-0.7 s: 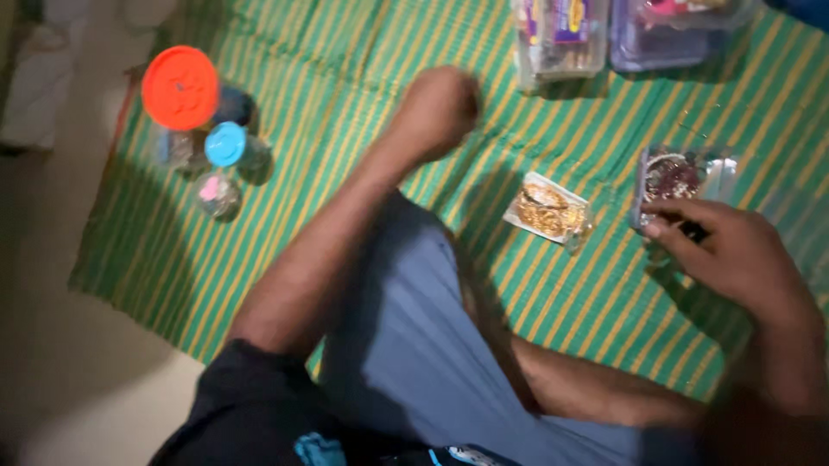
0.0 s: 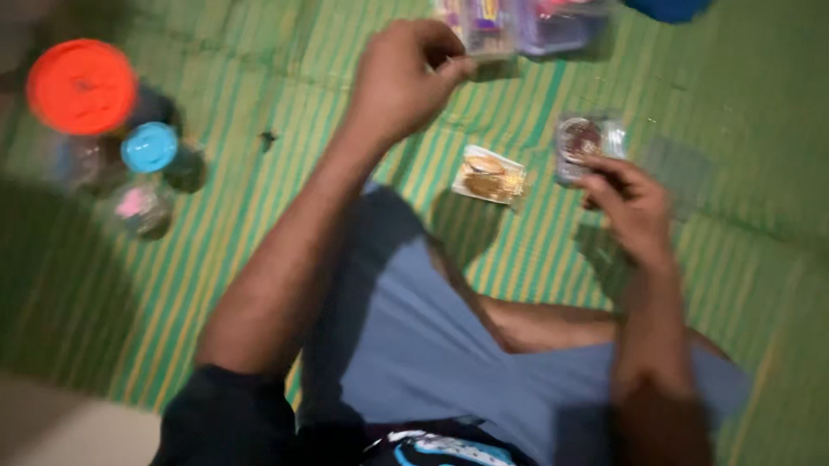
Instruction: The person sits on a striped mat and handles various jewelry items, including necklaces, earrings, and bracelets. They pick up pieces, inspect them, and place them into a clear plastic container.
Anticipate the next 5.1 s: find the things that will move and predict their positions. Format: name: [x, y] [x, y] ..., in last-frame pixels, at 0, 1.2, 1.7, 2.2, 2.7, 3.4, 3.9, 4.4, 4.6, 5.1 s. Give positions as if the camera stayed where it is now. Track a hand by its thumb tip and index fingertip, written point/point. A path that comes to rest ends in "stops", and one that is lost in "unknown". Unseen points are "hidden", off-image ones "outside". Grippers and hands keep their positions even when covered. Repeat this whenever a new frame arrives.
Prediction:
thin gold chain necklace: hidden [688, 43] [688, 43] [688, 43] [666, 42] [816, 46] [752, 56] [701, 58] [677, 62] [644, 75]
left hand: [465, 71]/[456, 62] [499, 181]/[510, 170] [495, 176]/[512, 165] [570, 143]/[584, 125] [597, 117]/[601, 99] [589, 112]/[591, 90] [587, 117]/[587, 99] [582, 120]/[591, 101] [589, 120]/[591, 102] [583, 116]/[589, 103]
right hand: [585, 183]/[584, 164] [529, 184]/[528, 174] [527, 192]/[528, 173] [719, 77]/[737, 53] [751, 43]/[751, 44] outside [809, 43]/[808, 36] [758, 50]/[759, 46] [723, 59]/[724, 56] [704, 85]/[702, 75]

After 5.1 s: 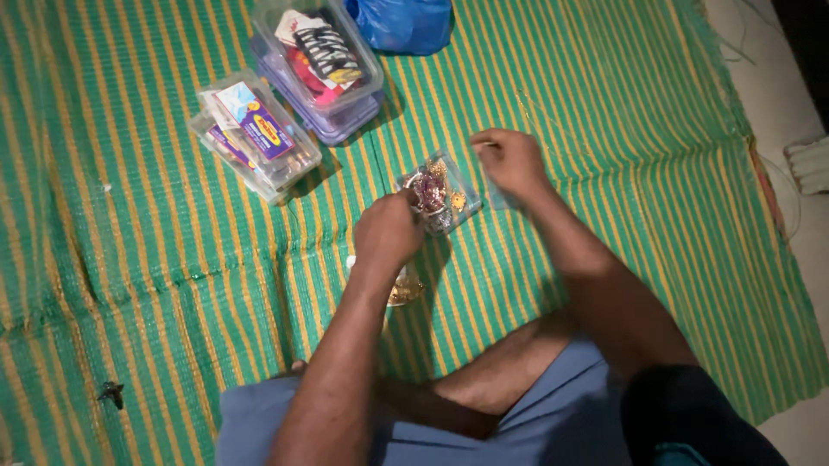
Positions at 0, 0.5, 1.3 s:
thin gold chain necklace: [539, 114] [543, 131] [550, 124]
left hand: [417, 216]/[415, 203] [428, 231]/[428, 210] [425, 235]/[424, 214]
right hand: [479, 148]/[474, 141] [591, 166]/[592, 156] [593, 116]/[591, 117]

